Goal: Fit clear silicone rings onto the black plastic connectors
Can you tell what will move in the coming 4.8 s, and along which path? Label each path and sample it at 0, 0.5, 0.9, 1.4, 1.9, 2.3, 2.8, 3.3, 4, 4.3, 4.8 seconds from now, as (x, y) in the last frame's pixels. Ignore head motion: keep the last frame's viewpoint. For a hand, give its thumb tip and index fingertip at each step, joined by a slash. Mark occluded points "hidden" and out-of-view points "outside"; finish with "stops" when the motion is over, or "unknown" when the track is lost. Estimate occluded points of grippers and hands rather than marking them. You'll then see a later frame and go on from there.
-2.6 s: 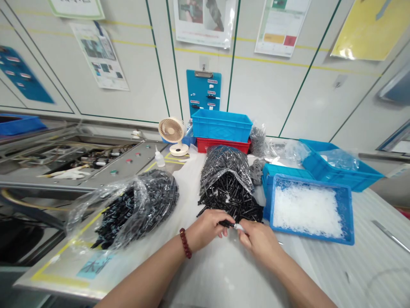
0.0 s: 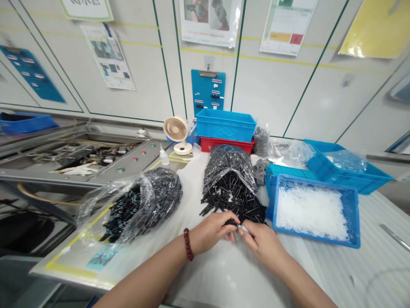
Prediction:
silver metal ring-fitting tool: (243, 228) (242, 227) (243, 228) (247, 228) (244, 225) (243, 229) (242, 229) (240, 235) (242, 233) (244, 232) (256, 220)
black plastic connector: (231, 222) (231, 219) (231, 221) (229, 218) (223, 225) hidden hidden hidden hidden hidden hidden
black plastic connector: hidden hidden hidden hidden hidden (232, 225) (232, 225) (228, 231) (229, 228) (231, 228) (226, 240)
left hand: (236, 227)/(237, 226) (234, 223)/(235, 225) (236, 225)/(236, 227) (233, 222)/(235, 225) (224, 230)/(228, 223) (230, 224)/(234, 226) (231, 225)/(235, 224) (234, 237)/(239, 231) (232, 231)/(236, 231) (231, 229)/(236, 226) (231, 225)/(229, 230)
right hand: (242, 230)/(243, 239) (244, 231)/(241, 237) (243, 230)/(242, 238) (244, 227)/(250, 237) (244, 227)/(247, 237) (243, 231)/(243, 240) (243, 231)/(243, 239) (238, 235)/(240, 243) (238, 233)/(245, 243) (241, 231)/(248, 241) (248, 219)/(259, 231)

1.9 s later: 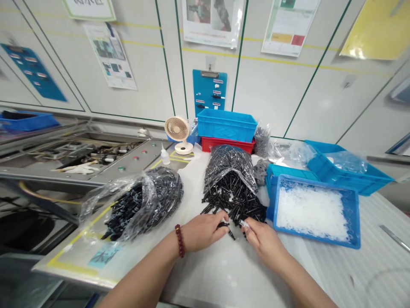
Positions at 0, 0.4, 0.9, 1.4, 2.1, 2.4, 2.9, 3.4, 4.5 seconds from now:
silver metal ring-fitting tool: (245, 224) (243, 229) (243, 228) (240, 234) (243, 232) (245, 232) (257, 220) (254, 219) (244, 222)
black plastic connector: hidden (233, 225) (233, 224) (229, 231) (230, 227) (232, 228) (227, 240) stops
left hand: (225, 229)/(229, 223) (231, 224)/(234, 226) (232, 225)/(236, 223) (235, 236)/(240, 230) (233, 230)/(237, 230) (232, 228)/(237, 226) (232, 224)/(230, 229) (232, 218)/(232, 217) (232, 208)/(231, 212)
right hand: (245, 226)/(247, 237) (243, 231)/(244, 239) (243, 230)/(244, 238) (238, 235)/(241, 243) (239, 232)/(245, 243) (242, 231)/(249, 241) (249, 219)/(260, 231) (248, 218)/(256, 230) (248, 224)/(244, 232)

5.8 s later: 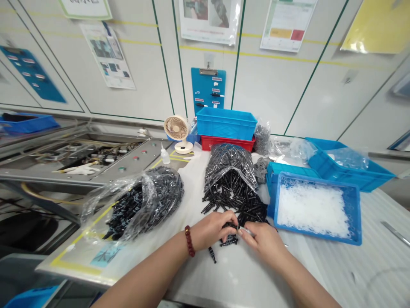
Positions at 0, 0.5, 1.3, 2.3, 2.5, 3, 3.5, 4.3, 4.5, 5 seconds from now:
silver metal ring-fitting tool: (245, 231) (243, 227) (246, 229) (259, 226) (263, 229) (255, 226) (247, 217) (245, 220) (245, 221) (243, 229)
black plastic connector: (231, 225) (230, 221) (232, 223) (246, 228) (245, 224) (243, 222) (227, 239) (227, 239) (227, 239) hidden
black plastic connector: hidden hidden hidden (228, 219) (226, 216) (226, 215) (222, 211) (233, 216) (230, 217) (228, 222)
left hand: (235, 229)/(237, 227) (235, 224)/(236, 225) (235, 227)/(238, 229) (241, 226)/(238, 226) (238, 221)/(235, 222) (240, 221)/(235, 223) (225, 215)/(229, 213) (227, 217)/(236, 215) (227, 219)/(231, 220) (229, 226)/(232, 226)
right hand: (241, 230)/(247, 241) (244, 229)/(243, 237) (241, 228)/(249, 239) (247, 226)/(242, 224) (248, 227)/(244, 225) (248, 227)/(246, 221) (247, 220)/(241, 220) (249, 223)/(247, 231) (248, 226)/(248, 234) (245, 232)/(246, 239)

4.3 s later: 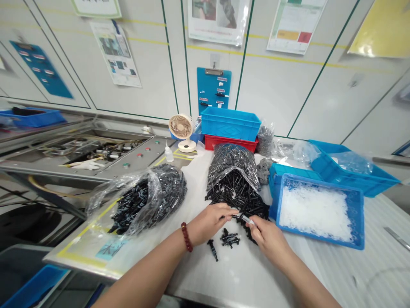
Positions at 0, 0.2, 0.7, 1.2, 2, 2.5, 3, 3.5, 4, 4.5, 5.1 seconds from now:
silver metal ring-fitting tool: (247, 220) (247, 221) (245, 229) (245, 231) (246, 231) (250, 229) (248, 218) (244, 224) (241, 231) (242, 227) (244, 230)
black plastic connector: (236, 216) (233, 216) (230, 221) (232, 225) (232, 224) (231, 222) hidden hidden hidden hidden hidden
black plastic connector: hidden hidden hidden hidden hidden hidden (228, 212) (229, 217) (231, 225) stops
left hand: (230, 216)/(238, 215) (230, 218)/(233, 219) (231, 225)/(235, 225) (235, 228)/(239, 228) (235, 226)/(238, 228) (234, 225)/(237, 227) (228, 217)/(234, 212) (231, 217)/(234, 218) (234, 230)/(240, 226) (234, 225)/(239, 225) (232, 226)/(237, 228)
right hand: (251, 223)/(249, 231) (250, 226)/(250, 234) (247, 232)/(248, 239) (242, 231)/(248, 242) (243, 231)/(251, 243) (247, 228)/(254, 237) (250, 223)/(242, 220) (249, 229)/(245, 236) (243, 234)/(245, 243) (247, 234)/(239, 237) (244, 232)/(248, 243)

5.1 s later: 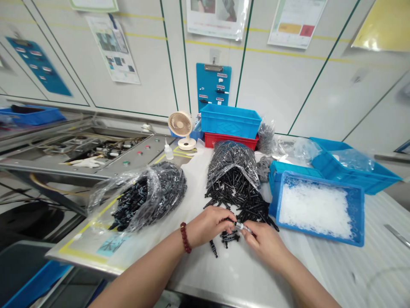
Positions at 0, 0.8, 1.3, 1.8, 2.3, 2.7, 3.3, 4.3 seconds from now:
silver metal ring-fitting tool: (244, 228) (241, 229) (244, 229) (251, 214) (251, 214) (246, 214) (245, 217) (241, 226)
left hand: (232, 223)/(237, 225) (234, 225)/(239, 228) (235, 228)/(239, 229) (228, 213)/(232, 214) (219, 210)/(225, 213) (223, 205)/(224, 208) (234, 213)/(232, 215) (236, 226)/(238, 226)
right hand: (243, 229)/(248, 240) (243, 230)/(244, 239) (242, 230)/(249, 240) (250, 216)/(246, 213) (252, 219)/(248, 213) (250, 219)/(243, 212) (248, 221)/(246, 229) (243, 228)/(247, 239)

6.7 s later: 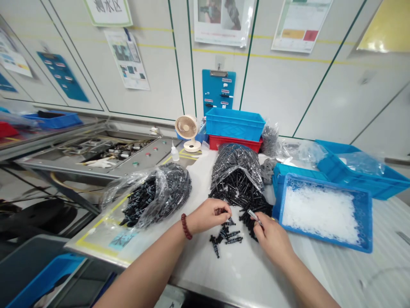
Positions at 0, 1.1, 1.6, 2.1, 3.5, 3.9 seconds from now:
silver metal ring-fitting tool: (254, 216) hidden hidden (247, 223) (248, 230) (249, 230)
black plastic connector: hidden (237, 210) (234, 211) (232, 214) (235, 224) (236, 224)
left hand: (228, 217)/(231, 220) (232, 214)/(237, 209) (231, 214)/(236, 208) (230, 212)/(234, 210) (239, 227)/(244, 226) (238, 226)/(244, 223)

